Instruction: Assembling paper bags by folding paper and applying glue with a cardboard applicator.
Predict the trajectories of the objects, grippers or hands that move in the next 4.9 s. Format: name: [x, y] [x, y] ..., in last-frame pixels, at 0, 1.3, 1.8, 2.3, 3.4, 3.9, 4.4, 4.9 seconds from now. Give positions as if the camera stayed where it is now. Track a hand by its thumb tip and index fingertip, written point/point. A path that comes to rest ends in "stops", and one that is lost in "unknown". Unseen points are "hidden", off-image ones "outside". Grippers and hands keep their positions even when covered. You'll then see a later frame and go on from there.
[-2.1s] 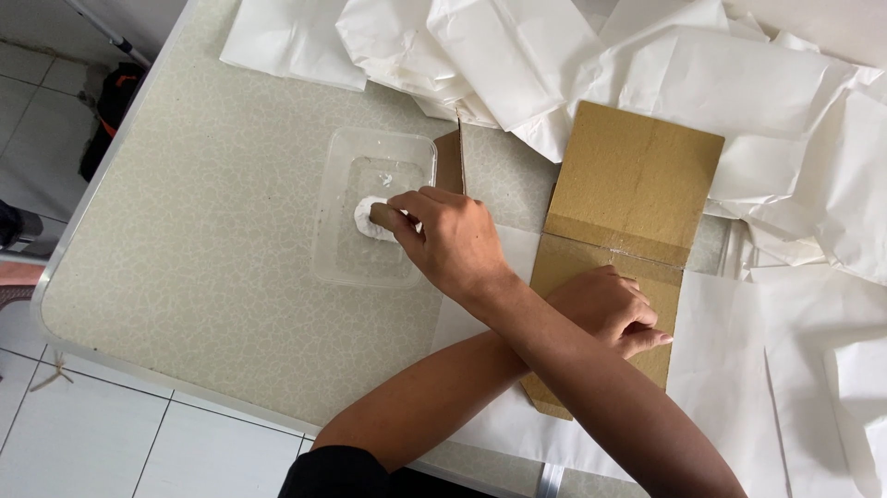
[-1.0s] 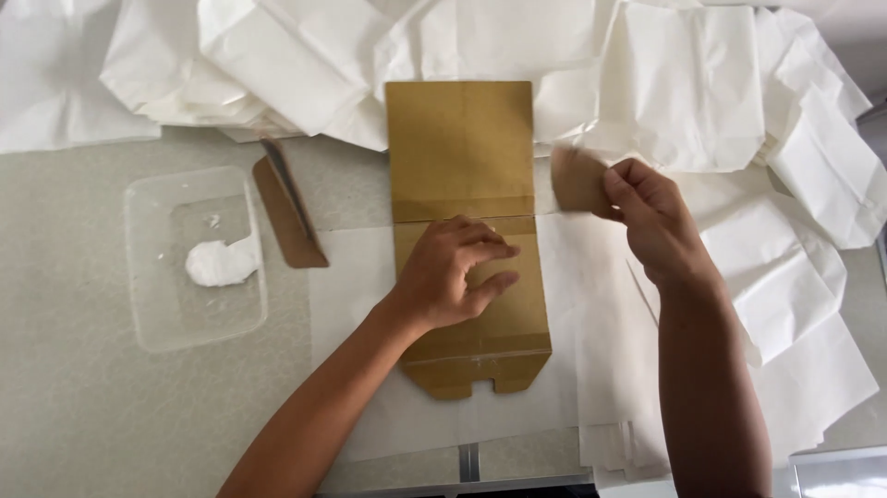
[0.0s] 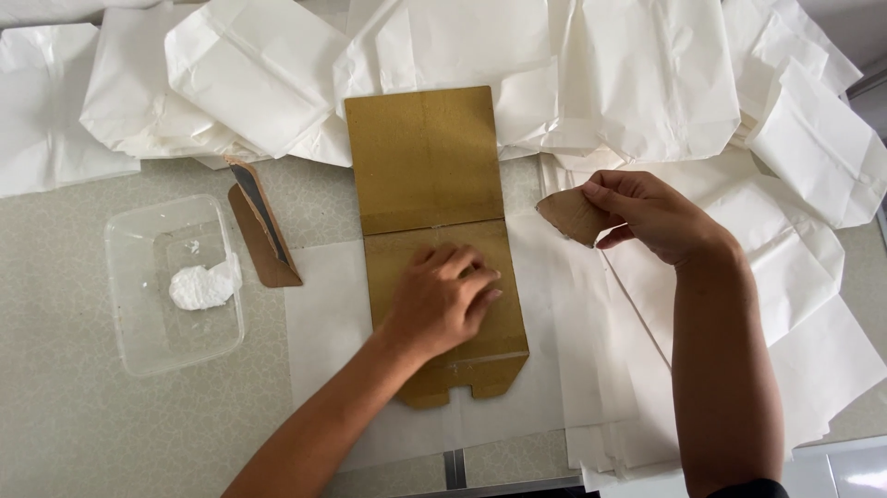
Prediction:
small brown cardboard glue applicator: [572, 214] [439, 181] [450, 167] [459, 184] [439, 253] [451, 271] [447, 236] [446, 274]
white paper sheet: [561, 325] [480, 335] [484, 333] [490, 328] [487, 340] [488, 343] [485, 332] [488, 342]
left hand: [499, 290]/[494, 283] [452, 289]/[452, 261] [453, 302]/[445, 260] [457, 309]/[441, 258] [447, 307]/[433, 272] stops
right hand: [586, 184]/[584, 212] [464, 160]/[462, 180] [472, 146]/[466, 167] [484, 176]/[478, 162] [447, 248]/[428, 233] [461, 269]/[436, 260] [450, 225]/[433, 210] [447, 275]/[432, 269]

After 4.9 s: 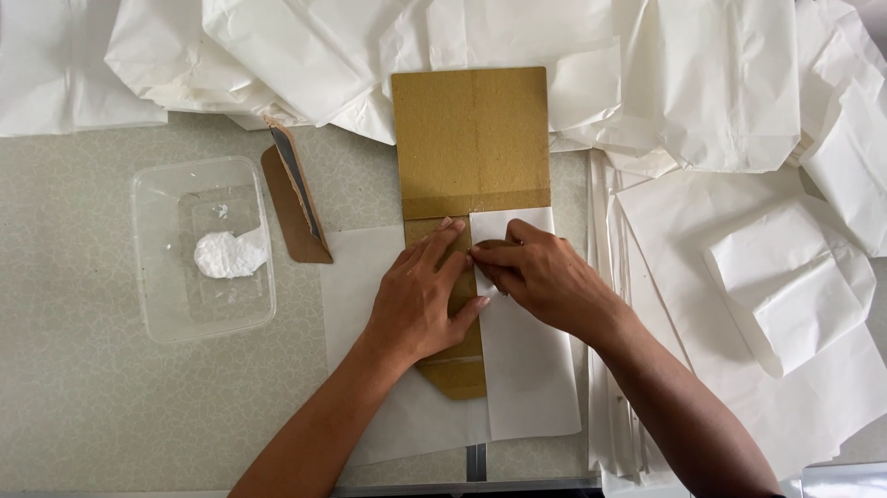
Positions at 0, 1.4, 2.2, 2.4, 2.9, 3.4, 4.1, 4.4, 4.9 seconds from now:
small brown cardboard glue applicator: [488, 267] [488, 297] [496, 273] [496, 278] [477, 279] [178, 262] [302, 206] [602, 184] [717, 166]
white paper sheet: [527, 340] [526, 355] [539, 357] [532, 365] [594, 321] [594, 321] [594, 321] [594, 321] [635, 321]
left hand: [484, 301]/[467, 267] [454, 254]/[466, 229] [454, 197]/[451, 186] [455, 198]/[452, 188] [454, 196]/[452, 186] [450, 197]/[446, 190] [434, 188]/[428, 187] [471, 207]/[465, 195] [581, 225]/[597, 203]
right hand: [490, 268]/[473, 260] [491, 297]/[470, 296] [491, 275]/[480, 265] [490, 281]/[477, 259] [483, 280]/[479, 241] [194, 242]/[188, 247] [322, 207]/[336, 185] [637, 179]/[640, 172] [755, 162]/[758, 164]

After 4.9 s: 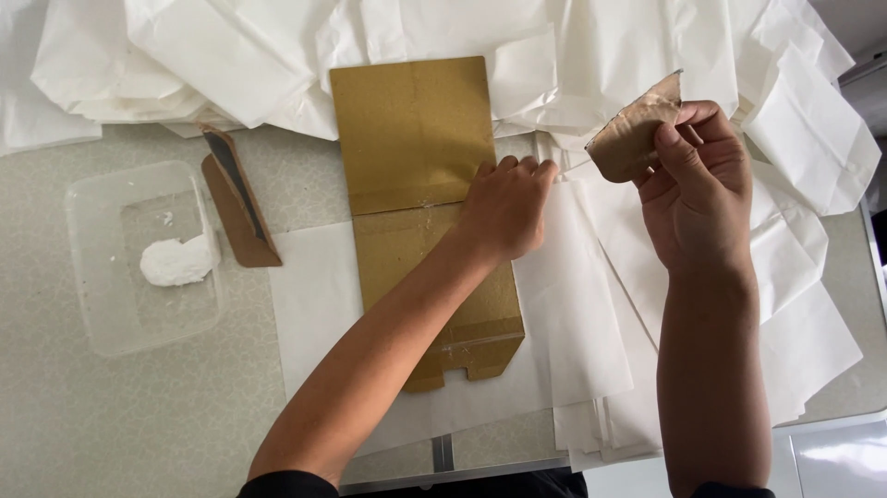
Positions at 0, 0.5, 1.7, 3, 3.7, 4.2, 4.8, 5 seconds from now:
small brown cardboard glue applicator: [633, 134] [634, 147] [468, 229] [432, 254] [431, 233] [427, 258] [436, 242] [434, 241]
white paper sheet: [575, 297] [568, 303] [471, 302] [465, 306] [455, 288] [449, 301] [451, 286] [449, 286]
left hand: [526, 207]/[540, 184] [484, 212]/[501, 218] [522, 416]/[530, 356] [523, 402]/[513, 326] [522, 379]/[511, 318] stops
right hand: [668, 127]/[670, 129] [662, 141]/[657, 139] [483, 212]/[480, 213] [437, 252]/[417, 229] [435, 231]/[419, 208] [429, 262]/[411, 242] [439, 245]/[418, 223] [438, 235]/[421, 217]

